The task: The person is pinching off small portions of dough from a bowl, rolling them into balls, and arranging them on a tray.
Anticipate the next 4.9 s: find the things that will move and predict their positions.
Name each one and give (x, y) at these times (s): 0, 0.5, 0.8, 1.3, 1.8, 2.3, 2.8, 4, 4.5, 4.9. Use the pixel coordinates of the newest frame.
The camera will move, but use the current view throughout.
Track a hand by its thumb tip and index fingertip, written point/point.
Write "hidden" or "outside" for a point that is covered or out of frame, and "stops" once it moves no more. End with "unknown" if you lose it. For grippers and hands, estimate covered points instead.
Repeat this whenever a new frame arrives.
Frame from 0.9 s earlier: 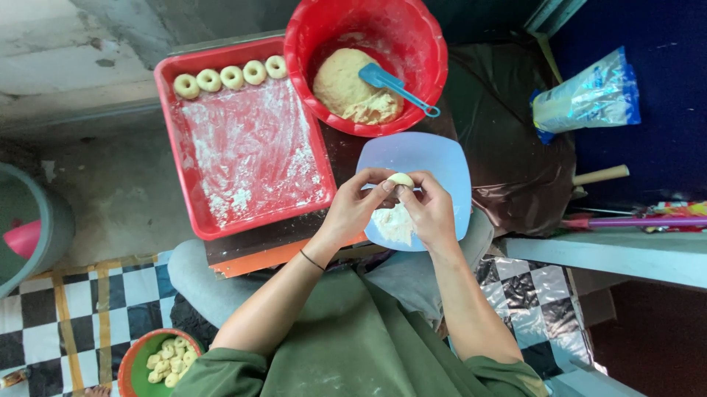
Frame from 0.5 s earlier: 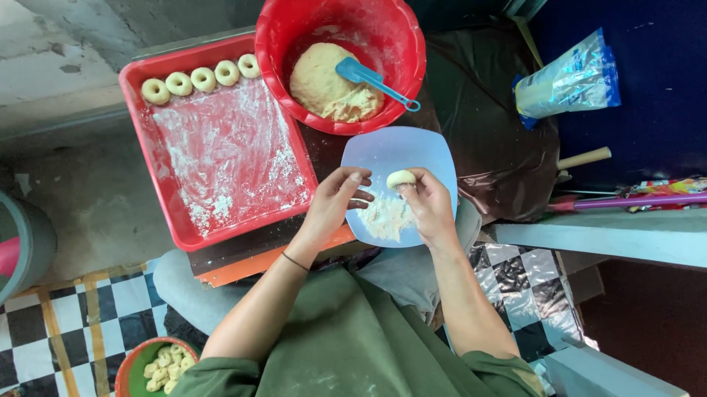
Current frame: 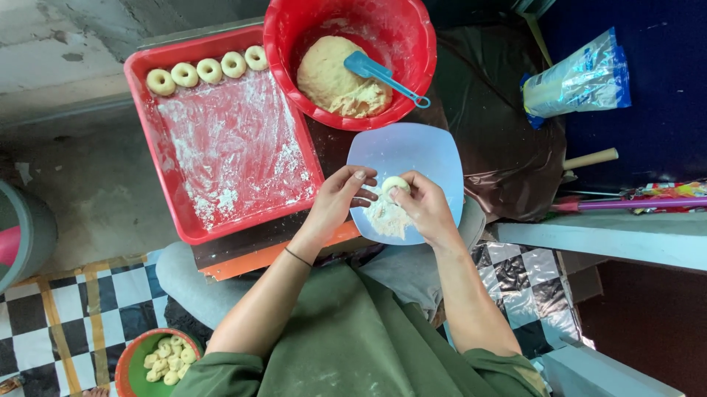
small ring of dough: (395, 186) (376, 185) (374, 192) (393, 198) (384, 194) (384, 196) (383, 197) (359, 179) (362, 183) (364, 187)
left hand: (361, 172)/(372, 171) (370, 162)/(394, 162) (370, 170)/(390, 168) (386, 188)/(397, 175) (388, 204)/(377, 187) (385, 203)/(383, 180) (382, 207)/(385, 183) (352, 164)/(374, 167) (362, 166)/(377, 171) (366, 165)/(382, 180)
right hand: (392, 190)/(392, 187) (388, 197)/(384, 184) (383, 201)/(372, 190) (379, 204)/(389, 192) (385, 199)/(383, 182) (383, 196)/(383, 184) (385, 199)/(389, 183) (366, 215)/(355, 180) (363, 222)/(354, 186) (373, 217)/(362, 199)

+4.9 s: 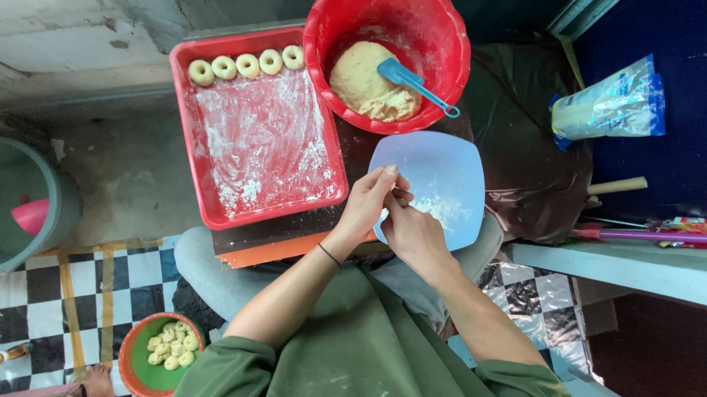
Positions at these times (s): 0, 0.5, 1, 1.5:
left hand: (392, 166)/(406, 183) (386, 169)/(401, 185) (397, 176)/(404, 190) (376, 161)/(402, 162)
right hand: (392, 218)/(382, 199) (383, 227)/(376, 209) (390, 223)/(390, 224) (403, 204)/(402, 182)

